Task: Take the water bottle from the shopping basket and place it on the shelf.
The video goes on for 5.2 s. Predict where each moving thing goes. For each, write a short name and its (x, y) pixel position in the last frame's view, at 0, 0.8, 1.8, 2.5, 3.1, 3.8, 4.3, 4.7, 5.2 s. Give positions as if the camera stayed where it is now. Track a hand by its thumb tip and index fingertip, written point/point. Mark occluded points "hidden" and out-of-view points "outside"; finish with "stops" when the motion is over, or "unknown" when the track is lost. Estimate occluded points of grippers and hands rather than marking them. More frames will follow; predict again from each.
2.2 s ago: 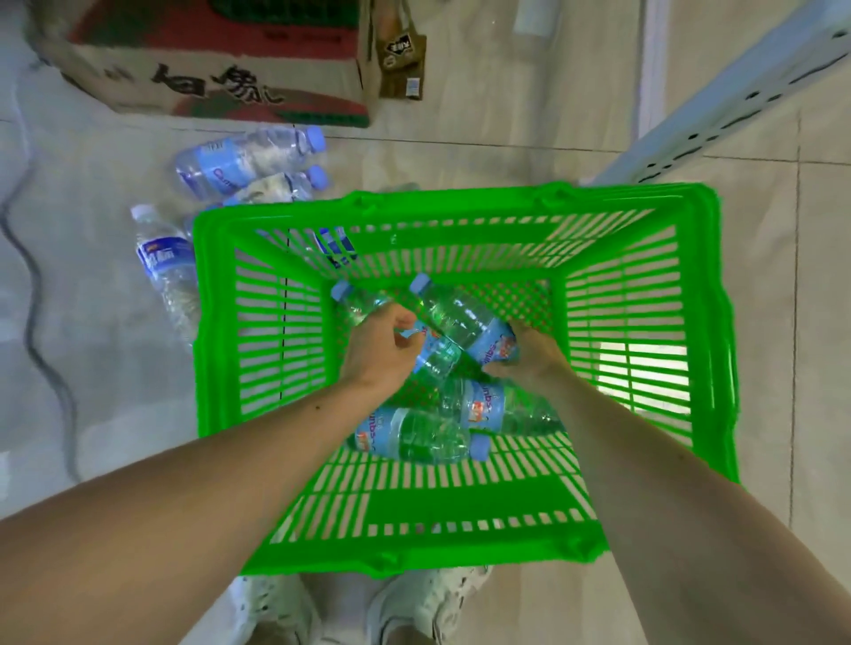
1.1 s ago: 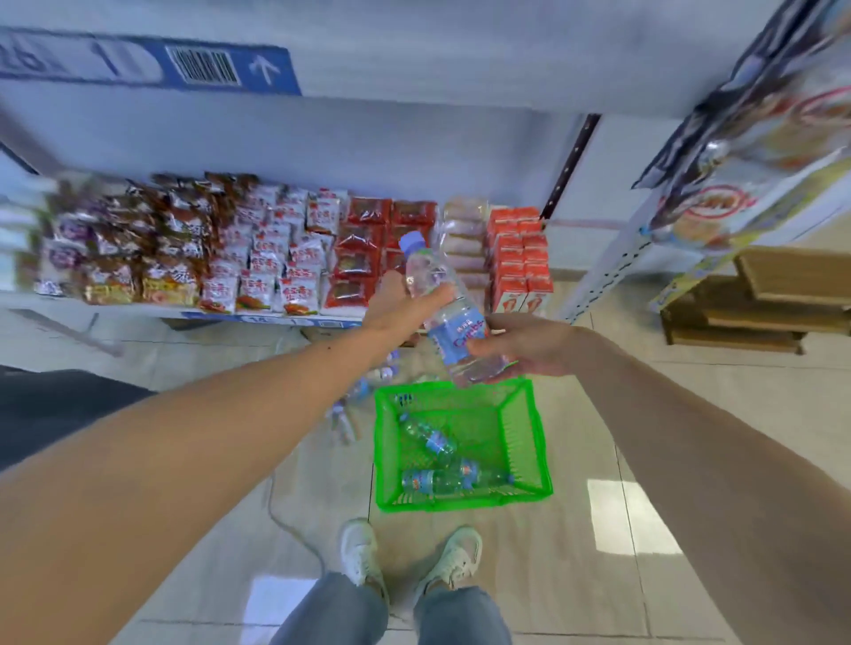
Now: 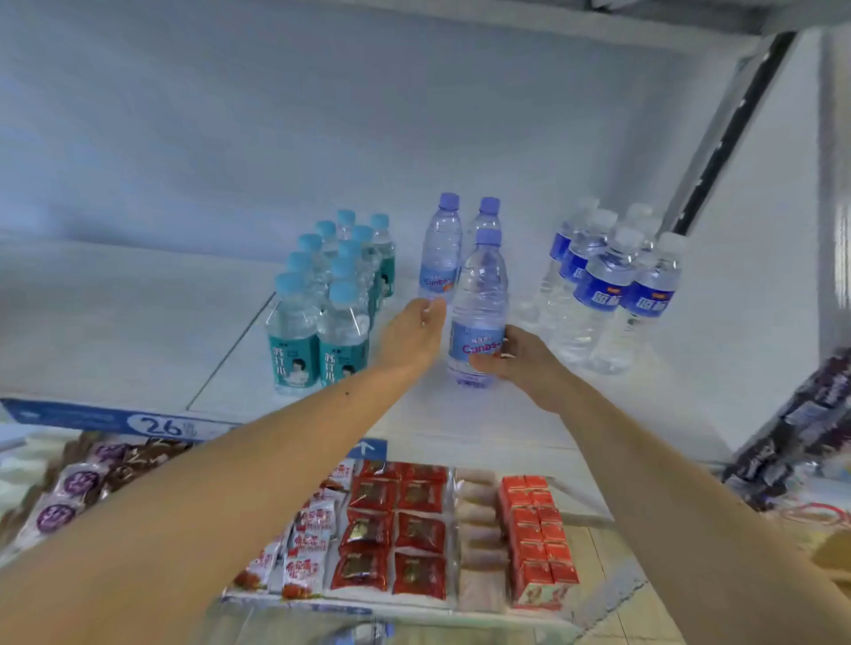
purple-capped water bottle: (480, 309) (442, 269) stops
purple-capped water bottle: outside outside outside outside outside outside outside (570, 602) (559, 428)
left hand: (438, 298)/(436, 312) (423, 334)/(410, 330) (506, 396)/(498, 384) outside outside outside outside (568, 588)/(525, 556) (553, 414)/(504, 378)
right hand: (470, 363)/(478, 338) (432, 316)/(445, 295) (550, 402)/(555, 382) outside outside outside outside outside/(561, 605) (542, 508)/(540, 440)

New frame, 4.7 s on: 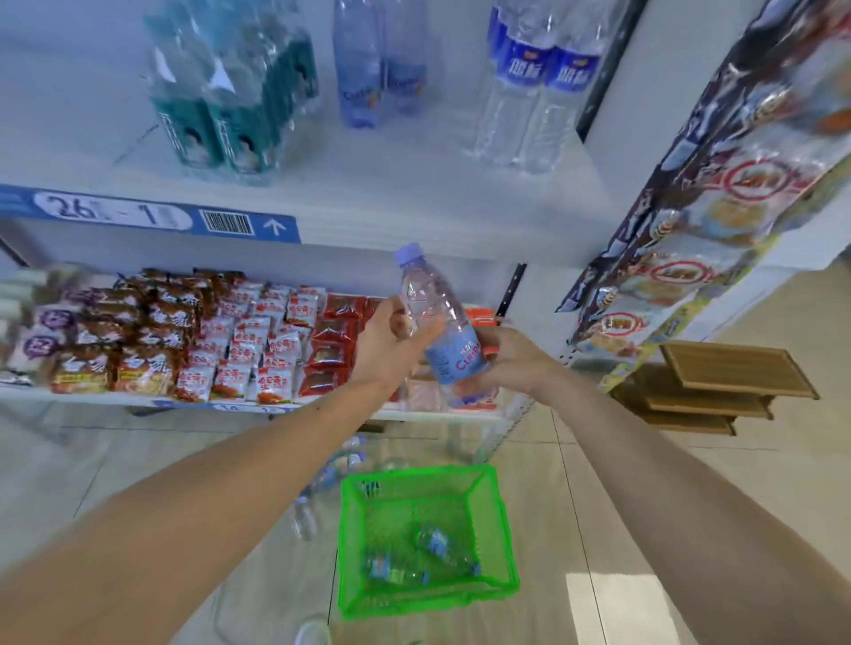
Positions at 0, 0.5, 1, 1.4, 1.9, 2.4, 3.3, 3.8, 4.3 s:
purple-capped water bottle: (441, 323) (418, 145) (404, 60) (404, 49) (409, 51) stops
purple-capped water bottle: (395, 571) (395, 571) (395, 571) (395, 571) (395, 571) (395, 571) (395, 571) (394, 555) (393, 541)
left hand: (444, 319)/(421, 311) (424, 149)/(390, 131) (366, 139)/(345, 129) (380, 145)/(362, 140) (380, 148)/(363, 144) (389, 160)/(383, 149) (380, 457)/(379, 451) (380, 515)/(376, 515) (382, 501)/(377, 501)
right hand: (459, 397)/(451, 349) (422, 250)/(430, 200) (383, 145)/(422, 113) (384, 121)/(423, 95) (385, 117)/(426, 93) (439, 166)/(456, 147) (414, 476)/(422, 468) unknown

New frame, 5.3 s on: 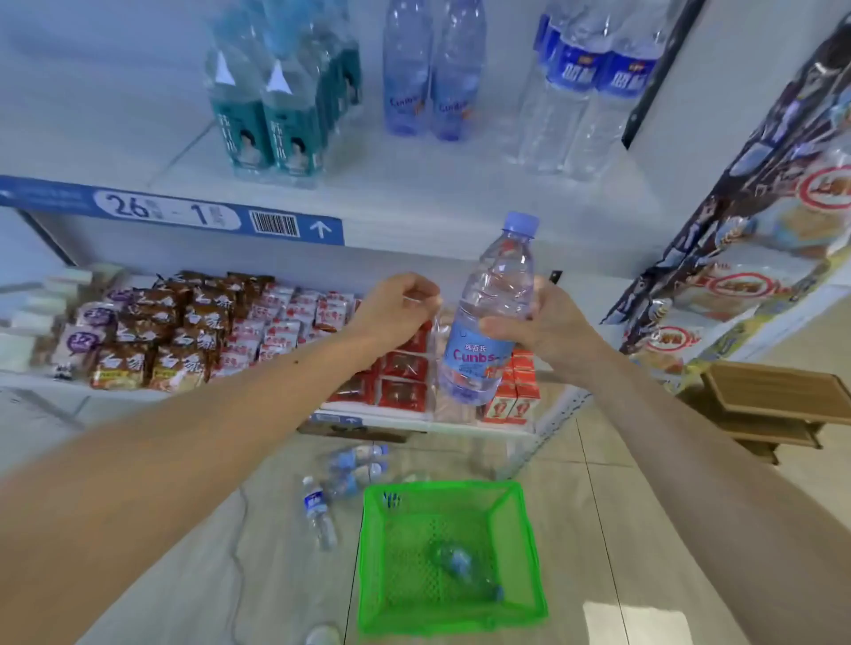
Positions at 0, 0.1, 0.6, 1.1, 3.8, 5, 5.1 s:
purple-capped water bottle: (489, 310) (490, 254) (421, 54) (389, 58) hidden hidden (404, 71)
purple-capped water bottle: (467, 569) (467, 569) hidden hidden (468, 566) (496, 406) (499, 394)
left hand: (437, 301)/(440, 295) (431, 256)/(430, 251) (387, 168)/(371, 139) (407, 176)/(377, 146) (440, 551)/(433, 537) (485, 449)/(477, 426) (487, 439)/(481, 416)
right hand: (480, 334)/(482, 298) (478, 283)/(489, 245) (409, 93)/(445, 71) (396, 100)/(413, 72) (465, 551)/(457, 557) (500, 399)/(502, 406) (504, 383)/(502, 383)

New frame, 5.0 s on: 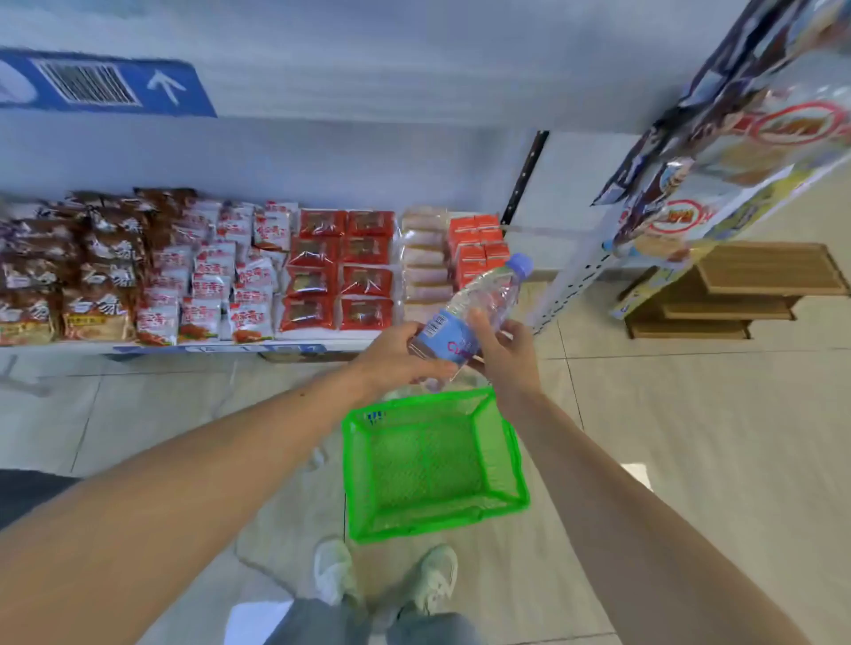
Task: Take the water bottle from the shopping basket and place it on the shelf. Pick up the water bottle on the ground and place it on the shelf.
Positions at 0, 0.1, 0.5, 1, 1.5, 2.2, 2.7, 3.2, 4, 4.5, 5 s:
purple-capped water bottle: (468, 319) (471, 306) (467, 167) outside outside outside outside outside stops
left hand: (453, 375)/(443, 349) (453, 366)/(445, 338) (446, 257)/(447, 226) outside outside outside outside outside (93, 242)/(81, 223) (159, 414)/(155, 410) (257, 464)/(255, 466)
right hand: (468, 314)/(472, 322) (470, 296)/(468, 295) (447, 131)/(477, 119) outside outside outside outside outside (188, 188)/(208, 167) (229, 379)/(235, 370) (284, 446)/(302, 440)

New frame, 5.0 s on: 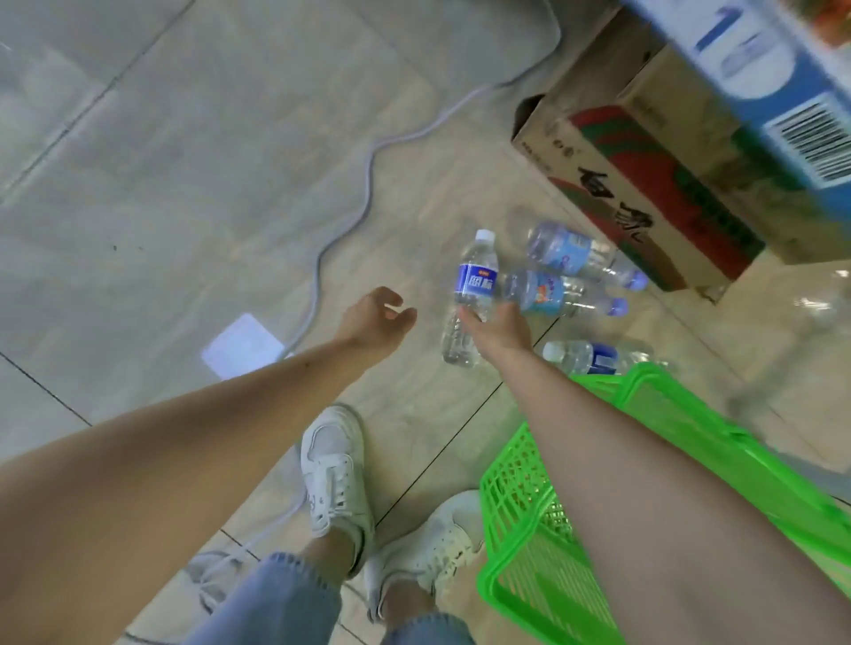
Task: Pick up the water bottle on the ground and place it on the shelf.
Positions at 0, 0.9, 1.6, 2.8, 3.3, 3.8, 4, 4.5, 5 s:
white-capped water bottle with dark blue label: (471, 298) (535, 217) hidden hidden hidden hidden hidden hidden hidden
left hand: (413, 307)/(402, 302) (546, 165)/(491, 178) unknown
right hand: (460, 304)/(486, 316) (492, 283)/(533, 267) unknown

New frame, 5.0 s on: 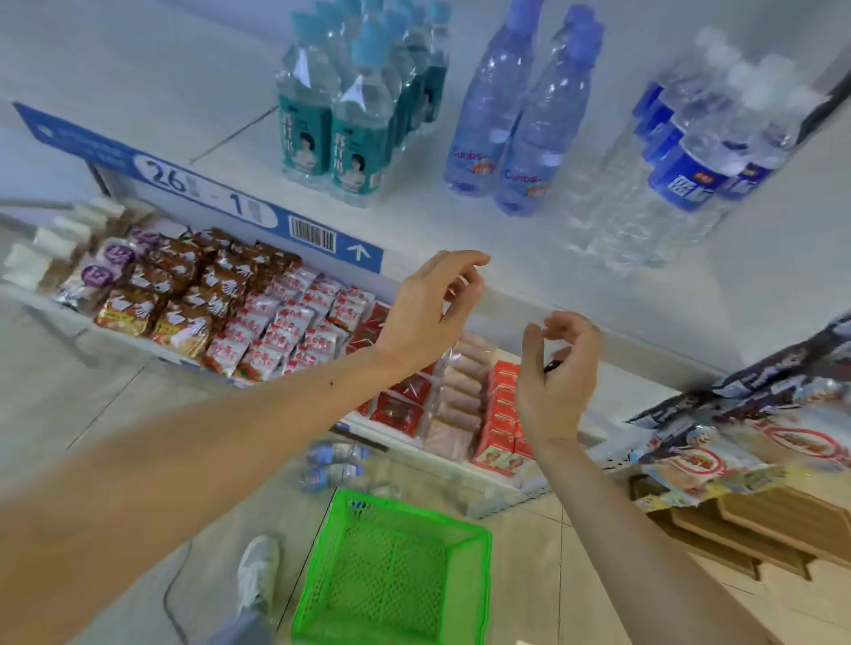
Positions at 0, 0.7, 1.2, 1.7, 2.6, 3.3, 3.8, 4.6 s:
white-capped water bottle with dark blue label: (370, 503) (370, 503) (370, 503) (343, 495) (278, 476) (356, 369) (560, 271) (680, 237)
left hand: (474, 285)/(482, 260) (239, 428)/(244, 425) (285, 478)/(286, 479) (285, 504)/(286, 508) (251, 494)/(246, 470) (276, 411)/(320, 369) (521, 298)/(549, 244) (703, 277)/(695, 218)
right hand: (538, 325)/(553, 318) (310, 437)/(322, 435) (317, 485)/(322, 483) (327, 509)/(329, 507) (249, 454)/(257, 444) (324, 271)/(315, 264) (677, 81)/(635, 84) (823, 107)/(827, 113)

